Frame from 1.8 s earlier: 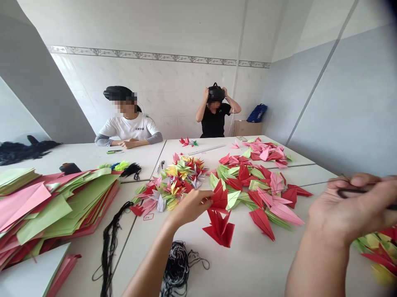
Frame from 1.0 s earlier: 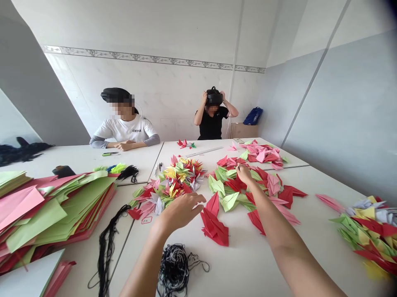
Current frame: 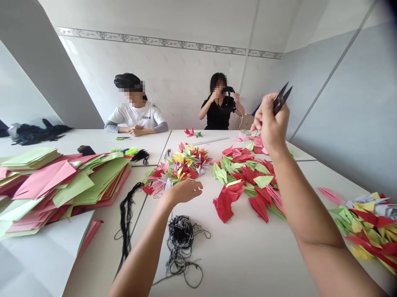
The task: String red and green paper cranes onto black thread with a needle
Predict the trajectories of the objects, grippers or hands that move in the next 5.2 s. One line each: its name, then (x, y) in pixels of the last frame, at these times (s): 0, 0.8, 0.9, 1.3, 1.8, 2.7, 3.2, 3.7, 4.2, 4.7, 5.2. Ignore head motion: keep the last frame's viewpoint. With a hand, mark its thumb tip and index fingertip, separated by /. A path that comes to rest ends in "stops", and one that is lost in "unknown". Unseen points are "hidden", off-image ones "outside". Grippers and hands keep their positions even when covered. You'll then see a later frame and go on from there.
black thread snips: (280, 100) outside (383, 94) (314, 131) (296, 164) (298, 168) (290, 167) (294, 167) (339, 168) (306, 161) (254, 165)
string of red paper cranes: (226, 200) (252, 230) (249, 238) (234, 231) stops
tangled ball of black and white thread: (181, 235) (155, 221) stops
short loose piece of thread: (202, 232) (202, 232) (202, 232) (204, 228) (201, 198) hidden hidden hidden hidden hidden hidden
long skein of black thread: (127, 219) (127, 219) (127, 219) (127, 219) (127, 219) (127, 219) (119, 259) (103, 271) (128, 215) stops
sewing needle: hidden (390, 53) (349, 84) (293, 120) hidden hidden hidden hidden hidden hidden hidden
left hand: (200, 190)/(202, 190) (150, 209)/(163, 204) unknown
right hand: (267, 95)/(263, 108) (363, 54)/(328, 87) (345, 80)/(323, 106) (286, 125)/(284, 136) (272, 155)/(270, 164) (276, 160)/(275, 169) (268, 161)/(268, 168) (271, 162)/(271, 169) (308, 159)/(308, 165) (286, 155)/(285, 159) (244, 160)/(241, 167)

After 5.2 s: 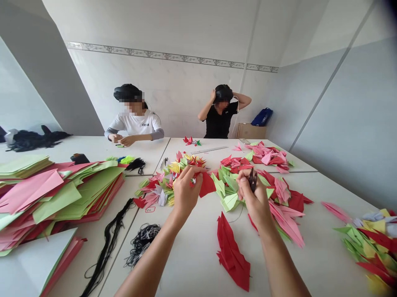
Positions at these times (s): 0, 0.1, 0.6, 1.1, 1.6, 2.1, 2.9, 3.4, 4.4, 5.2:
black thread snips: (252, 180) (244, 182) (220, 189) (231, 193) (237, 204) (240, 197) (221, 195) (219, 196) (220, 194) (219, 200)
red paper crane: (206, 183) (204, 186) (196, 189) (202, 181) (206, 181) (190, 173) (178, 173) (180, 175) (192, 178) (187, 179)
left hand: (199, 173)/(206, 172) (196, 176)/(204, 175) (193, 182)/(197, 180) (196, 179)/(202, 176) (200, 186)/(208, 193) (191, 179)/(191, 189) (188, 171)/(185, 170) (191, 172)/(190, 171) (200, 179)/(198, 185) (193, 181)/(194, 185)
right hand: (242, 175)/(239, 182) (233, 177)/(231, 183) (204, 187)/(207, 190) (213, 188)/(216, 193) (218, 193)/(220, 197) (226, 185)/(222, 186) (212, 187)/(207, 189) (212, 186)/(204, 186) (207, 186)/(214, 196) (215, 191)/(205, 192)

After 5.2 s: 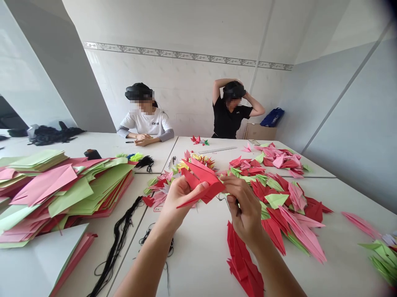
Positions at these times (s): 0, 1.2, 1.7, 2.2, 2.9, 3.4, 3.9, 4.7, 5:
black thread snips: (238, 207) (229, 217) (241, 193) (226, 192) (227, 192) (234, 199) (306, 179) (389, 197) (354, 182)
string of red paper cranes: (244, 262) (244, 262) (244, 262) (244, 262) (244, 262) (244, 262) (244, 261) (215, 221) (216, 219)
red paper crane: (202, 181) (207, 198) (209, 189) (212, 191) (214, 192) (218, 195) (216, 190) (212, 185) (215, 190)
left hand: (210, 184)/(209, 188) (217, 199)/(208, 201) (204, 185)/(195, 195) (204, 186)/(194, 195) (208, 187)/(196, 196) (212, 192)/(204, 200) (213, 185)/(202, 195) (211, 185)/(200, 191) (213, 191)/(206, 196)
right hand: (232, 196)/(222, 197) (219, 206)/(211, 193) (230, 195)/(232, 184) (222, 194)/(224, 192) (224, 192)/(225, 191) (222, 192)/(223, 194) (286, 169)/(277, 179) (360, 176)/(352, 187) (334, 169)/(321, 175)

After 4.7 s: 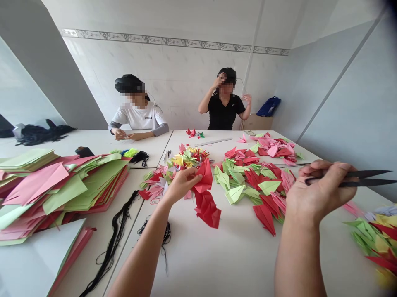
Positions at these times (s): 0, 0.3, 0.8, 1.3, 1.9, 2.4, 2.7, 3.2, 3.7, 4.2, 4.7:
black thread snips: (363, 178) (334, 166) (337, 167) (350, 181) (262, 235) (249, 225) (250, 222) (257, 220) (241, 220) (245, 221) (273, 187)
string of red paper cranes: (208, 210) (209, 208) (218, 202) (206, 257) (220, 272) (225, 251) (226, 239) (232, 222) (221, 230) (218, 235) (206, 240)
red paper crane: (204, 177) (208, 181) (212, 178) (228, 229) (236, 239) (235, 231) (237, 227) (242, 215) (229, 219) (229, 224) (229, 223)
left hand: (202, 176)/(192, 183) (205, 182)/(199, 187) (214, 191)/(212, 178) (208, 200)/(213, 197) (213, 265)/(207, 231) (227, 277)/(214, 234) (212, 265)/(224, 226) (232, 227)/(236, 207) (220, 248)/(223, 214) (212, 231)/(214, 212) (223, 199)/(228, 192)
right hand: (339, 160)/(332, 171) (317, 155)/(305, 161) (318, 153)/(306, 160) (323, 170)/(317, 175) (255, 233)/(253, 234) (243, 222)/(244, 226) (244, 222)/(245, 227) (250, 217)/(252, 225) (233, 216)/(236, 222) (239, 217)/(241, 225) (258, 185)/(257, 185)

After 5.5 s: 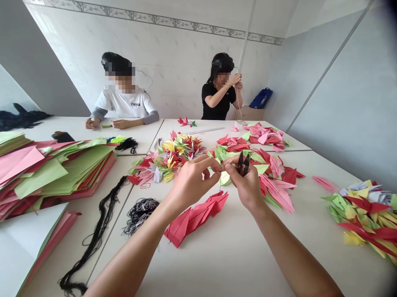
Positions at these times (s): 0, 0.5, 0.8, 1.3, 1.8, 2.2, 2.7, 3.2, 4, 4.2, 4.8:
black thread snips: (243, 164) (242, 164) (245, 164) (245, 163) (263, 160) (241, 165) (300, 179) outside outside outside outside
string of red paper cranes: (195, 218) (195, 218) (195, 218) (195, 218) (195, 218) (195, 218) (204, 217) (247, 224) (299, 225) (300, 234) (306, 236)
left hand: (216, 173)/(220, 175) (212, 171)/(214, 175) (215, 172)/(220, 168) (217, 171)/(222, 164) (219, 174)/(223, 184) (217, 171)/(218, 182) (229, 214)/(234, 182) (264, 249)/(273, 222) (290, 230)/(300, 220) (291, 234)/(302, 227) (290, 232)/(297, 218)
right hand: (225, 164)/(226, 169) (227, 163)/(229, 170) (228, 161)/(230, 167) (229, 162)/(230, 168) (248, 154)/(245, 161) (224, 168)/(228, 165) (284, 178)/(287, 188) outside outside outside outside

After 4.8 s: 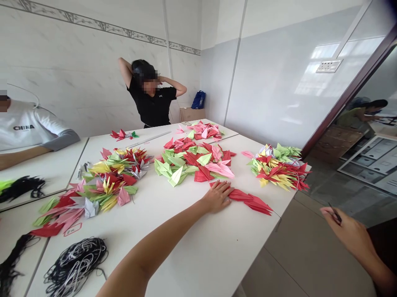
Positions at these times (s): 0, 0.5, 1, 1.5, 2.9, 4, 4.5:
black thread snips: (335, 215) hidden hidden hidden (165, 196) (177, 173) (228, 139)
string of red paper cranes: (246, 199) (243, 198) (241, 199) (239, 197) (227, 212) stops
tangled ball of black and white thread: (77, 264) (77, 264) (77, 264) (77, 264) (144, 219) (142, 217) (141, 216)
sewing needle: hidden hidden (239, 152) (224, 148) hidden hidden hidden
left hand: (232, 201)/(235, 189) (222, 211)/(226, 198) (219, 212)/(220, 198) (218, 213)/(219, 201) (142, 199)/(148, 207) (142, 197)/(140, 212) (140, 197)/(144, 209)
right hand: (322, 213)/(321, 214) (248, 158)/(248, 158) (235, 152)/(237, 150) (220, 151)/(221, 150) (157, 196)/(161, 199) (165, 169)/(172, 173) (219, 131)/(223, 139)

